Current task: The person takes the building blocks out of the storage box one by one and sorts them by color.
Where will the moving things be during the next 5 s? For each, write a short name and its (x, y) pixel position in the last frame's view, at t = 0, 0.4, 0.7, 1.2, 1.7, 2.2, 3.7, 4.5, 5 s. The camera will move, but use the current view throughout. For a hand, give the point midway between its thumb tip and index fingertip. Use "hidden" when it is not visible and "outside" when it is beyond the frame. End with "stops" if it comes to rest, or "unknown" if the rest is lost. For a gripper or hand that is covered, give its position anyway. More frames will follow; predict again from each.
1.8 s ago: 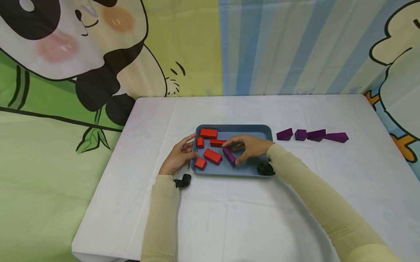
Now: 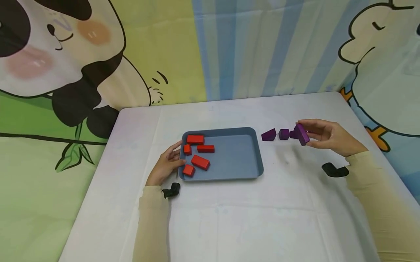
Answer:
long purple block: (302, 134) (325, 131) (335, 130) (332, 132) stops
right hand: (302, 134) (325, 129) (335, 127) (330, 130) (331, 131) (339, 119) (282, 118) (232, 127) (214, 134)

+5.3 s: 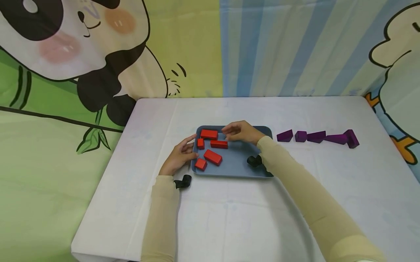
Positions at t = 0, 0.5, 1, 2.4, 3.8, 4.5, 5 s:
thin red block: (219, 144) (219, 144) (223, 140) (291, 137) (289, 149) stops
right hand: (223, 135) (220, 144) (224, 139) (295, 137) (287, 140) (251, 138) (231, 142)

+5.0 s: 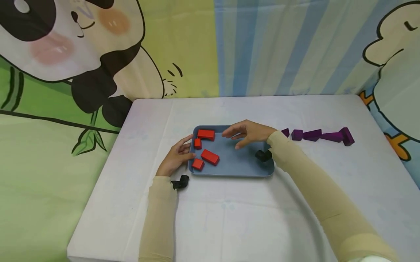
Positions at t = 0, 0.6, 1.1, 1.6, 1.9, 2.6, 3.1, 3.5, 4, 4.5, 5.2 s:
red rectangular block: (210, 157) (210, 157) (210, 158) (214, 151) (220, 145) (248, 140) (268, 141) (290, 140) (306, 146) (302, 151) (302, 151)
right hand: (228, 142) (212, 153) (209, 156) (212, 150) (218, 143) (247, 139) (269, 140) (290, 140) (305, 146) (302, 150) (306, 143)

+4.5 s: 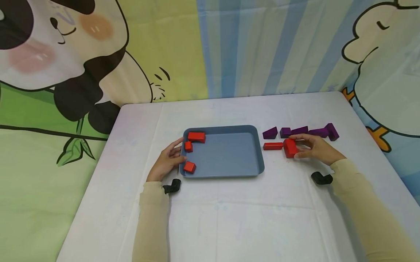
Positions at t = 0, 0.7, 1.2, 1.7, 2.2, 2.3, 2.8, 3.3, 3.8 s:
right hand: (290, 147) (293, 140) (272, 126) (241, 117) (222, 120) (219, 122) (208, 130) (202, 137) (200, 137)

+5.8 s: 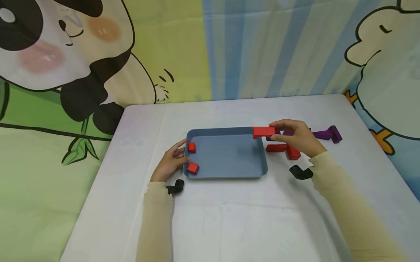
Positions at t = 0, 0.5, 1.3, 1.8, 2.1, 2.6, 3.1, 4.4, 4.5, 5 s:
red rectangular block: (264, 132) (293, 136) (312, 150) stops
right hand: (269, 131) (299, 135) (318, 150) (316, 151) (321, 146) (304, 138) (267, 138) (199, 161) (196, 163) (192, 169)

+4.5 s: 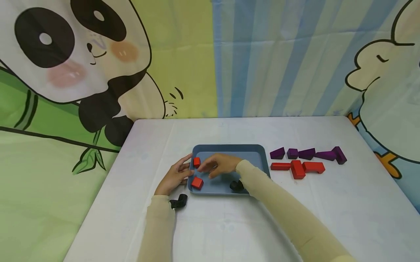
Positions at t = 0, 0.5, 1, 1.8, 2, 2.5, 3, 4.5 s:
red cube: (198, 183) (198, 183) (200, 181) (217, 165) (224, 163) (247, 157) (269, 155) (333, 164)
right hand: (202, 175) (197, 181) (199, 179) (217, 164) (223, 161) (247, 157) (269, 155) (336, 162)

